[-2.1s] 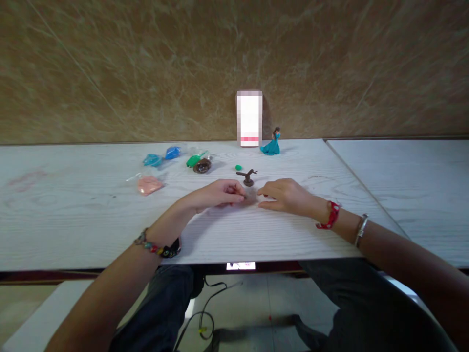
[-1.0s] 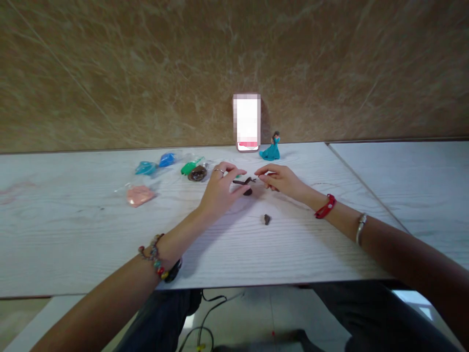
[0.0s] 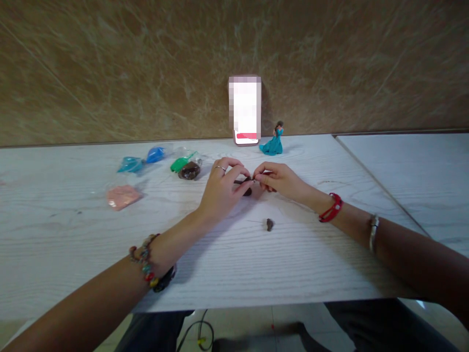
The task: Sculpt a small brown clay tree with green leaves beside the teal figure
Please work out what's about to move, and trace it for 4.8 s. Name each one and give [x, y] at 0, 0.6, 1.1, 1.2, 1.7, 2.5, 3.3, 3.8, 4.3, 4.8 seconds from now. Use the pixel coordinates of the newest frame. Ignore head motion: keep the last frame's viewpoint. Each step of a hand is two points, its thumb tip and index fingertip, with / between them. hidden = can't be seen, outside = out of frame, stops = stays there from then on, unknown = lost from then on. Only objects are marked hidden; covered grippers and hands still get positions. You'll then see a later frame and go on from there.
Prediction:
small brown clay lump: [269, 225] [269, 225] [269, 225] [269, 225] [269, 225] [251, 210] [248, 208] [236, 205] hidden hidden
left hand: [250, 180]/[248, 177] [250, 179]/[248, 177] [251, 182]/[248, 176] [250, 183]/[246, 174] [222, 179]/[216, 186] [255, 214]/[254, 218] [256, 212]/[248, 217] [241, 211]/[236, 213] [230, 198]/[219, 197] [229, 195]/[221, 190]
right hand: [253, 178]/[256, 180] [253, 177]/[255, 182] [254, 173]/[256, 177] [258, 174]/[261, 179] [270, 230]/[267, 228] [256, 216]/[253, 216] [256, 210]/[253, 209] [276, 180]/[278, 186] [259, 216]/[255, 218] [258, 215]/[255, 214]

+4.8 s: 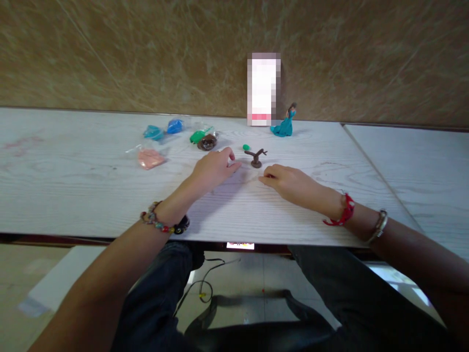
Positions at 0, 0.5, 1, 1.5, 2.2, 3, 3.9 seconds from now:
thin rolled brown clay twig: [263, 181] [264, 180] [265, 179] [265, 180] [269, 183] [273, 187] [263, 155]
left hand: [241, 165]/[233, 161] [240, 165]/[232, 161] [239, 165]/[232, 161] [239, 166]/[232, 162] [240, 164]/[231, 163] [239, 164]/[232, 161] [258, 170]/[258, 173]
right hand: [265, 182]/[262, 183] [265, 182]/[259, 184] [266, 181]/[263, 183] [264, 181]/[263, 182] [273, 193]/[265, 185] [281, 192]/[271, 187] [265, 156]/[260, 159]

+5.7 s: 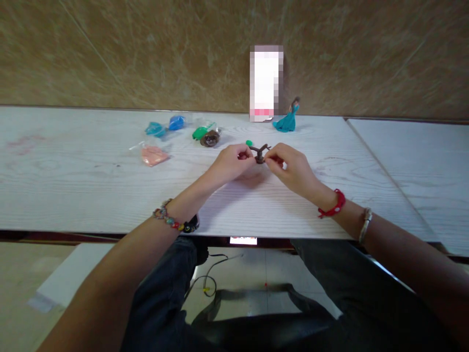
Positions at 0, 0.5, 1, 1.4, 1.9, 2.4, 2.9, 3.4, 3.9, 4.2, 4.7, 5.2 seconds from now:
thin rolled brown clay twig: [265, 158] [269, 167] [273, 175] [275, 180] [272, 173] [276, 176] [280, 166] [280, 170] stops
left hand: [253, 160]/[250, 164] [237, 162]/[238, 164] [235, 157]/[236, 161] [239, 158]/[236, 161] [239, 157]/[236, 159] stops
right hand: [267, 160]/[265, 164] [272, 170]/[267, 173] [269, 175]/[268, 180] [281, 191]/[271, 179] [280, 183]/[271, 174] [276, 175]/[271, 179] [282, 167]/[277, 169] [282, 169]/[273, 167] [281, 172]/[273, 174] [283, 175]/[276, 175] [287, 183]/[276, 177] [289, 181]/[278, 174]

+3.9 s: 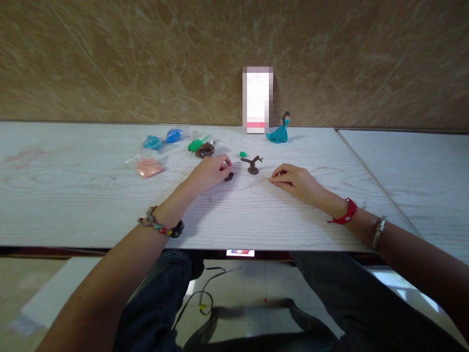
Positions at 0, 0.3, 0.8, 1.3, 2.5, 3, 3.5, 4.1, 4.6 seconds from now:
thin rolled brown clay twig: [273, 184] [274, 185] [273, 184] [273, 182] [250, 147] [247, 147] [268, 181] [281, 183] [280, 184]
left hand: [231, 169]/[231, 169] [230, 169]/[231, 169] [230, 169]/[231, 168] [231, 169]/[232, 168] [239, 163]/[238, 162] [240, 162]/[238, 162] [236, 161]/[236, 162] stops
right hand: [274, 182]/[266, 185] [276, 186]/[269, 186] [280, 193]/[270, 188] [281, 192]/[271, 185] [248, 148]/[248, 149] [247, 146]/[249, 146] [270, 182]/[265, 183] [282, 181]/[278, 185] [286, 192]/[276, 188]

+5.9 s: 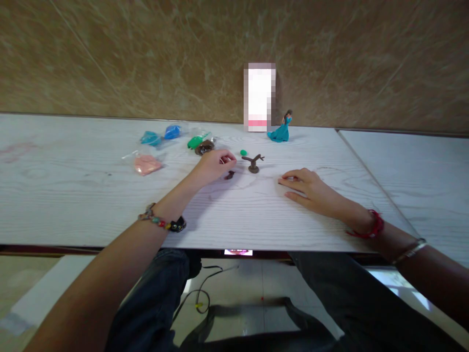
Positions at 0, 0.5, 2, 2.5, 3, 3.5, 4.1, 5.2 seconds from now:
thin rolled brown clay twig: [280, 184] [281, 186] [247, 152] [244, 155] stops
left hand: [236, 163]/[235, 165] [236, 164]/[236, 165] [242, 164]/[241, 163] [245, 163]/[244, 164] [246, 163]/[245, 166] [247, 163]/[247, 165] [245, 164]/[243, 162] [248, 161]/[244, 165]
right hand: [287, 197]/[276, 187] [286, 188]/[279, 184] [249, 152]/[246, 151] [244, 155]/[244, 153] [244, 156]/[243, 155] [246, 157]/[243, 152] [250, 153]/[248, 153] [245, 155]/[245, 161]

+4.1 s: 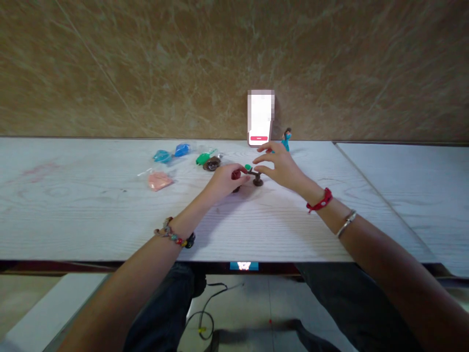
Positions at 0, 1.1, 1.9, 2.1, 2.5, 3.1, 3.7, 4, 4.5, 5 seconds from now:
small brown clay lump: [237, 189] [237, 189] [237, 189] [237, 189] [234, 182] [254, 197] [254, 197] [256, 203] [248, 199] [254, 195]
tiny brown clay bit: hidden hidden hidden hidden hidden hidden hidden hidden [269, 175] [257, 195]
left hand: [250, 177]/[248, 175] [253, 175]/[249, 178] [253, 177]/[248, 176] [245, 180]/[241, 178] [238, 185]/[237, 186] [257, 197]/[255, 200] [254, 200]/[255, 196] [255, 202]/[257, 191] [251, 200]/[250, 201] [257, 194]/[252, 194]
right hand: [255, 167]/[253, 167] [250, 169]/[250, 174] [261, 157]/[260, 161] [275, 147]/[273, 151] [267, 185]/[266, 188] [256, 200]/[255, 197] [259, 197]/[255, 197] [256, 202]/[251, 201] [267, 176]/[269, 182] [260, 195]/[261, 196]

